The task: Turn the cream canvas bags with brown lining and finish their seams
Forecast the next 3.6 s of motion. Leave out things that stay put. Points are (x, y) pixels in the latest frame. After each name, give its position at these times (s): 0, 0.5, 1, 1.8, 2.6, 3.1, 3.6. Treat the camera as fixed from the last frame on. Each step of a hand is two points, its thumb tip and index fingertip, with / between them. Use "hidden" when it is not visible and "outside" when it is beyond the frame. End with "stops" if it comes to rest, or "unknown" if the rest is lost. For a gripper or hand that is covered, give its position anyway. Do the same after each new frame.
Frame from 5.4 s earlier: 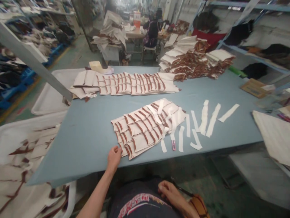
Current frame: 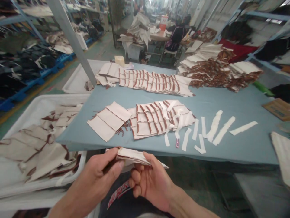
cream canvas bag with brown lining: (134, 157) (124, 153) (136, 174) (148, 184) (138, 172) (132, 167) (140, 165)
left hand: (122, 159)/(123, 170) (127, 164)/(128, 171) (124, 169)/(124, 180) (136, 171)/(138, 180) (140, 173)/(139, 185) (138, 172)/(136, 179) (139, 158)/(141, 168)
right hand: (143, 154)/(137, 174) (128, 166)/(136, 165) (123, 183)/(135, 171) (138, 178)/(142, 175) (140, 178)/(146, 182) (138, 176)/(142, 178) (140, 173)/(146, 175)

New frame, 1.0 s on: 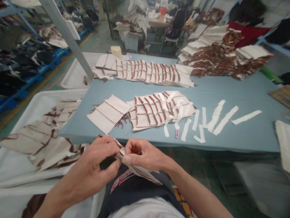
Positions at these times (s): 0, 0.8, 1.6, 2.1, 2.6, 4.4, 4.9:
cream canvas bag with brown lining: (129, 160) (141, 169) (133, 159) (128, 155) (136, 153) (153, 143) (153, 142)
left hand: (117, 156)/(118, 165) (129, 157)/(132, 166) (134, 159)/(134, 170) (134, 159)/(133, 166) (135, 146)/(137, 156) unknown
right hand: (114, 167)/(129, 158) (129, 162)/(136, 161) (135, 164)/(141, 168) (134, 163)/(139, 164) (135, 160)/(141, 162) (156, 142)/(158, 143) (169, 112)/(170, 113)

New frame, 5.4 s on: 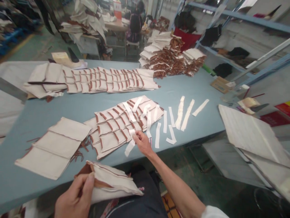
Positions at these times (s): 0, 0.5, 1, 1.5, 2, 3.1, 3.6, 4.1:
cream canvas bag with brown lining: (106, 189) (100, 194) outside outside outside outside outside outside
white label strip: (130, 145) (115, 165) (89, 180) (72, 186) (96, 183) (92, 211) outside outside
right hand: (130, 133)/(130, 135) (101, 173)/(96, 157) (110, 156)/(105, 152) outside/(34, 214) (77, 177)/(78, 179) outside outside outside

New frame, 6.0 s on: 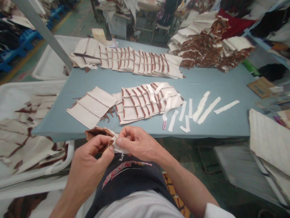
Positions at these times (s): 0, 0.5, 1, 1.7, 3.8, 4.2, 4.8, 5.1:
cream canvas bag with brown lining: (111, 140) (112, 145) (120, 154) (102, 148) (109, 159) (104, 160) (102, 152) (105, 152)
white label strip: (117, 145) (113, 143) (115, 148) (120, 153) (107, 180) (112, 179) (107, 169) (110, 183)
left hand: (112, 145)/(115, 146) (109, 141)/(110, 143) (117, 136)/(112, 143) (97, 125)/(97, 132) (99, 146)/(102, 155) (93, 151)/(100, 144) (96, 135)/(101, 144) (102, 142)/(91, 164)
right hand: (113, 143)/(121, 144) (112, 134)/(118, 141) (111, 147)/(121, 147) (150, 164)/(152, 170) (85, 157)/(119, 153) (77, 173)/(113, 152) (103, 136)/(110, 139) (101, 152)/(113, 149)

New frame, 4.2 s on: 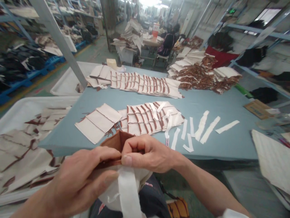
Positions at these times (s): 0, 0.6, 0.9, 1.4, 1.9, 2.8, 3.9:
cream canvas bag with brown lining: (121, 173) (119, 166) (123, 166) (130, 182) (127, 176) (143, 199) (141, 200)
white label strip: (129, 191) (123, 182) (127, 195) hidden hidden hidden hidden
left hand: (112, 164)/(115, 158) (116, 150)/(116, 159) (121, 156)/(110, 177) unknown
right hand: (111, 178)/(128, 166) (121, 151)/(125, 154) (121, 165)/(128, 164) (134, 213)/(137, 184) (142, 174)/(144, 167) (139, 183)/(143, 166) (138, 177)/(139, 172)

